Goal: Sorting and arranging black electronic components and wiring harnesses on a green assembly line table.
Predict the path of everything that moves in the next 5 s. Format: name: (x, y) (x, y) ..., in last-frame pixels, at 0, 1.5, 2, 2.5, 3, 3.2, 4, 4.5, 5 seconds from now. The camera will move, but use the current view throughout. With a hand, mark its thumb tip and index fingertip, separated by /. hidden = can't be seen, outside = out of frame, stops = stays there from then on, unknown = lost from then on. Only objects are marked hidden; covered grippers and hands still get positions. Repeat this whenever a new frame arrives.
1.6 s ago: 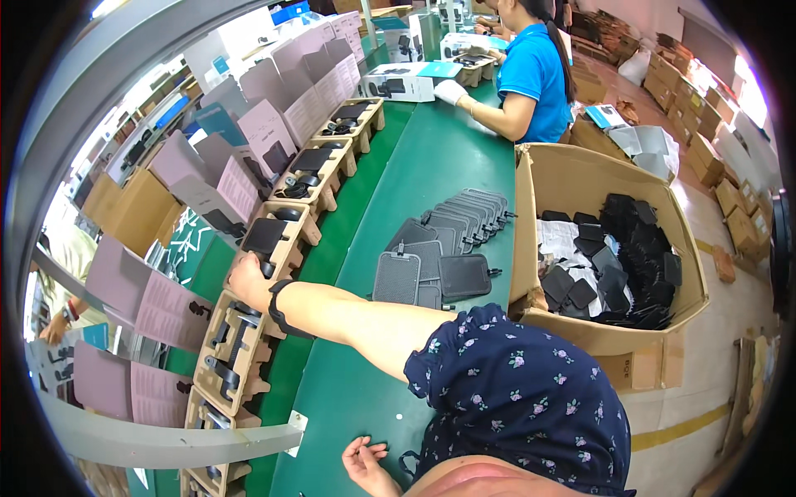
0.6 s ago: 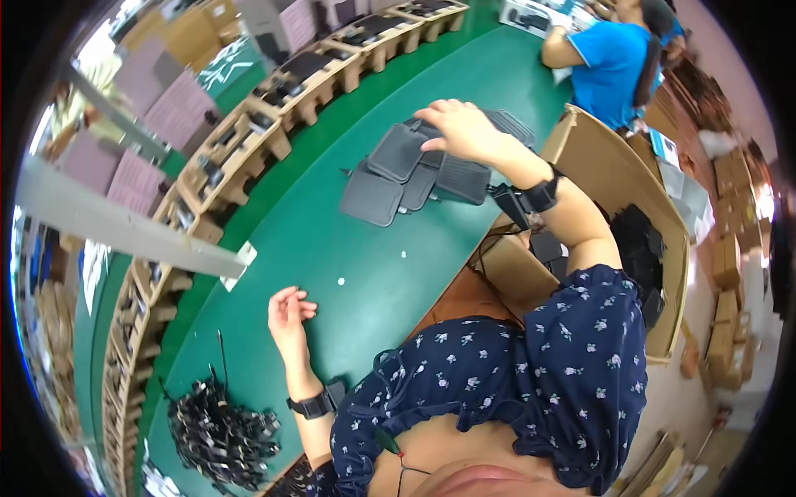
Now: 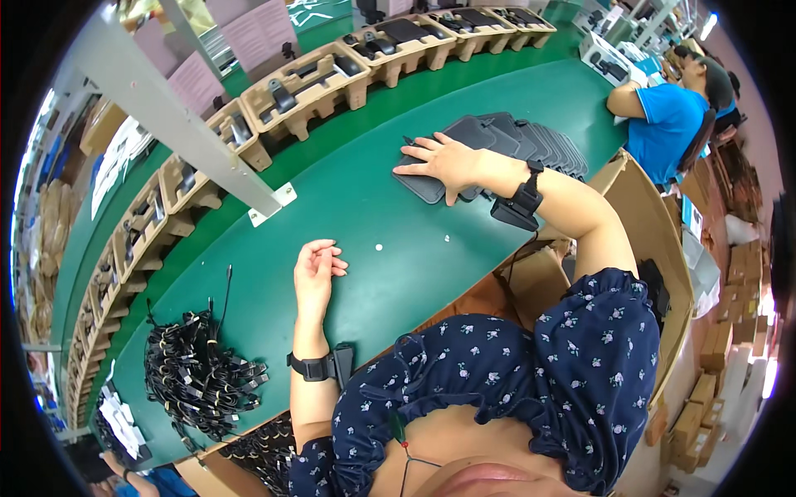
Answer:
black square pad: (420, 179) (358, 43) (384, 31) stops
coiled black USB cable: hidden hidden hidden hidden (220, 326) (226, 300) (250, 258) (329, 308) (365, 298)
left hand: (328, 249)/(332, 243) (353, 254)/(358, 243) (377, 231)/(375, 220) (370, 223)/(368, 216) (365, 243)/(365, 230) (355, 247)/(356, 241) (339, 241)/(350, 237) (343, 243)/(336, 216) (350, 252)/(360, 223)
right hand: (459, 200)/(402, 172) (337, 50)/(334, 47) (172, 321)/(164, 290) (193, 337)/(177, 307) (283, 291)/(249, 289) (291, 261)/(256, 261) (274, 197)/(258, 192) (333, 231)/(318, 224) (358, 190)/(354, 185)

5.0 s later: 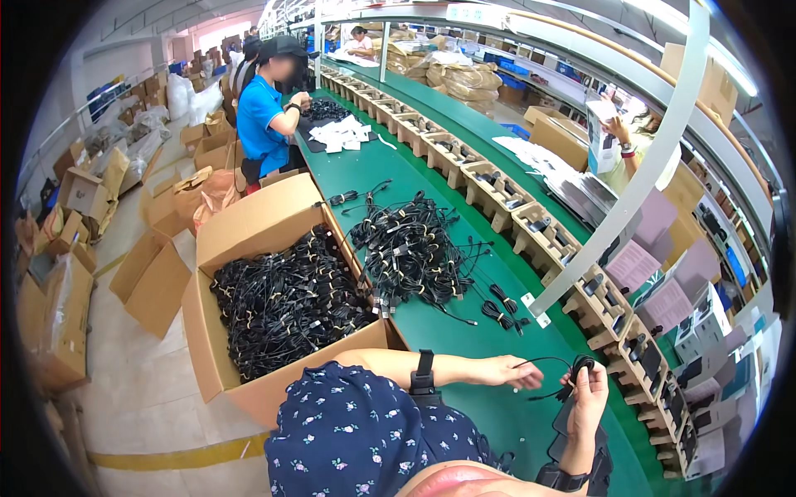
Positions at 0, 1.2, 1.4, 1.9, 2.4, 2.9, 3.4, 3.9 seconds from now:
black square pad: hidden (594, 426) (594, 426) (594, 426) (594, 426) (594, 426) (581, 417) (570, 384)
coiled black USB cable: (580, 373) (649, 340) (663, 337) (653, 341) (651, 349) stops
coiled black USB cable: (498, 314) (498, 314) (498, 314) (498, 314) (498, 314) (520, 324) (521, 369) (522, 371)
left hand: (536, 371)/(544, 376) (530, 372)/(535, 368) (524, 380)/(530, 374) (521, 382)/(529, 376) (510, 329)/(523, 312) (514, 330)/(523, 323) (514, 374)/(524, 369) (515, 375)/(526, 369)
right hand: (583, 369)/(583, 366) (632, 360)/(638, 358) (659, 344)/(664, 350) (647, 346)/(651, 354) (648, 353)/(656, 357) (602, 396)/(618, 373) (577, 422)/(587, 411) (538, 411)/(560, 385)

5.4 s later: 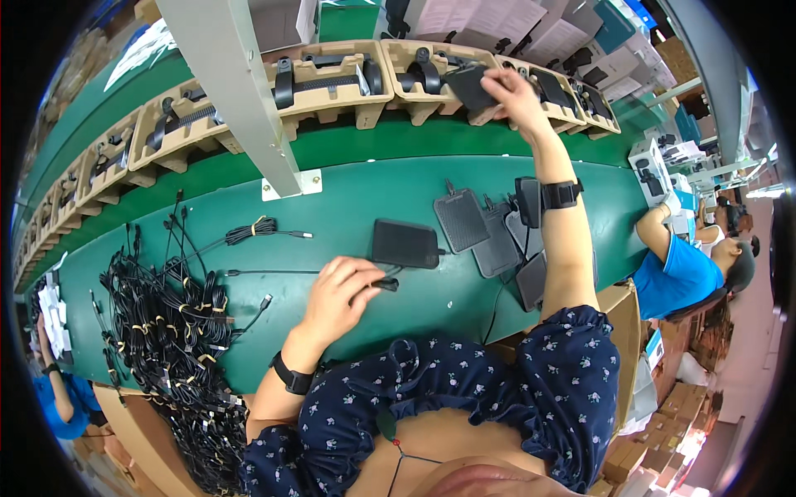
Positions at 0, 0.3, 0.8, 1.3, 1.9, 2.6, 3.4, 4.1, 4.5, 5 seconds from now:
black square pad: (471, 87) (478, 82) (501, 57) (492, 69) (524, 80) stops
coiled black USB cable: (379, 283) (369, 286) (371, 281) (364, 275) (345, 290) (328, 266) (412, 152) (476, 50) (479, 59) hidden
left hand: (376, 290)/(379, 275) (375, 295)/(373, 277) (374, 292)/(372, 275) (371, 286)/(367, 268) (370, 271)/(356, 245) (343, 255)/(358, 234) (341, 251)/(337, 234) (345, 262)/(344, 248) stops
right hand: (490, 79)/(492, 67) (501, 83)/(501, 78) (521, 44)/(516, 53) (500, 57)/(506, 66) (367, 277)/(338, 247) (351, 250)/(359, 231) (427, 159)/(425, 136) (475, 65)/(481, 66) (464, 63)/(466, 61) (447, 66)/(440, 49)

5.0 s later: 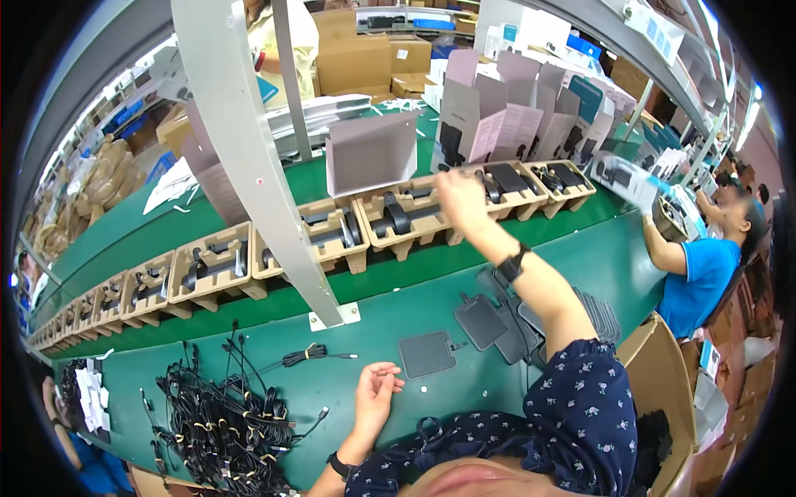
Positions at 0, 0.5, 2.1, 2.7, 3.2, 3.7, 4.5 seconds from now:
black square pad: (480, 322) (480, 322) (475, 226) (461, 189) (462, 194) (460, 209) (460, 209)
coiled black USB cable: (303, 355) (303, 355) (303, 355) (303, 355) (303, 355) (306, 350) (385, 398)
open product carton: (371, 153) (385, 125) (423, 158) stops
left hand: (394, 374)/(394, 364) (391, 374)/(392, 365) (388, 376)/(392, 367) (387, 382)/(391, 374) (391, 371)/(391, 365) (379, 375)/(387, 368) (384, 363)/(403, 379)
right hand: (446, 191)/(437, 178) (406, 135)/(406, 133) (485, 207)/(480, 193) (460, 172)/(453, 160) (450, 181)/(454, 170) (318, 355)/(313, 339) (389, 389)/(370, 360)

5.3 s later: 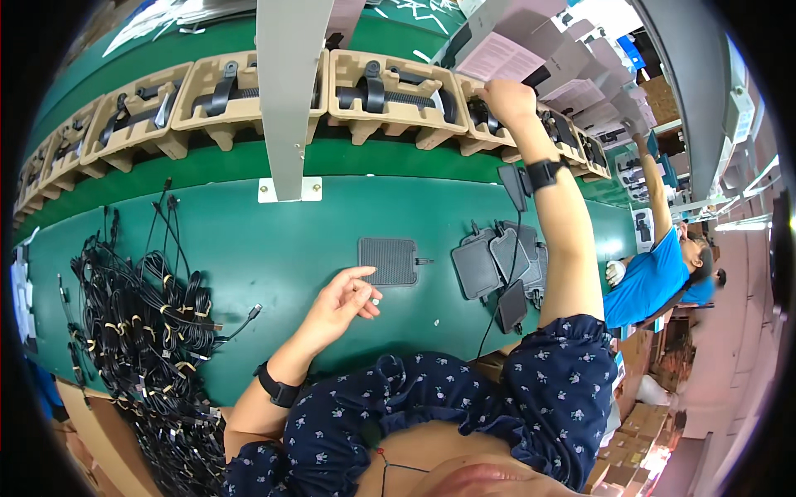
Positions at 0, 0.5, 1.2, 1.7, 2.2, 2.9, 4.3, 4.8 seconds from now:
black square pad: (387, 261) (387, 261) (387, 261) (377, 253) (395, 175) (455, 92) (436, 127) (436, 127)
coiled black USB cable: (479, 107) (473, 88) hidden hidden hidden hidden hidden hidden
coiled black USB cable: hidden hidden hidden hidden hidden hidden (370, 239) (407, 179)
left hand: (369, 288)/(376, 271) (367, 293)/(376, 281) (366, 287)/(375, 276) (364, 276)/(373, 269) (371, 281)/(365, 295) (376, 281)/(369, 300) (341, 247)/(358, 246) (338, 252)/(353, 249)
right hand: (478, 89)/(491, 92) (470, 86)/(485, 82) (492, 95)/(499, 94) (387, 278)/(375, 229) (415, 164)/(419, 151) (463, 85)/(479, 73) (366, 233)/(362, 228) (408, 175)/(408, 161)

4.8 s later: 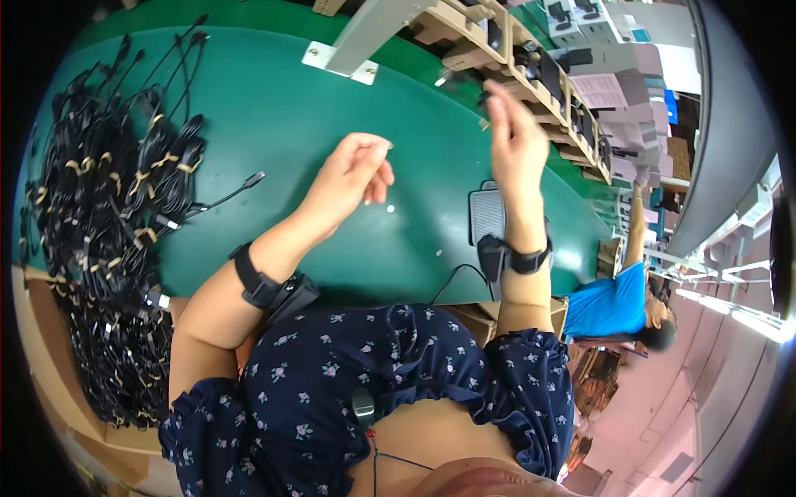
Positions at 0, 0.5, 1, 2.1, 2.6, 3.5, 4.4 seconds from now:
black square pad: (486, 216) (486, 216) (486, 216) (486, 216) (489, 210) (521, 38) (525, 50)
coiled black USB cable: (488, 106) (534, 64) (532, 55) hidden hidden hidden hidden
left hand: (385, 147)/(396, 151) (382, 149)/(391, 156) (382, 154)/(390, 163) (388, 156)/(394, 164) (392, 159)/(398, 168) (388, 169)/(395, 176) (410, 165)/(413, 173)
right hand: (494, 102)/(494, 89) (537, 41)/(543, 46) (533, 49)/(542, 54) (477, 214)/(503, 189) (465, 223)/(495, 183) (542, 32)/(552, 36) (230, 180)/(198, 163)

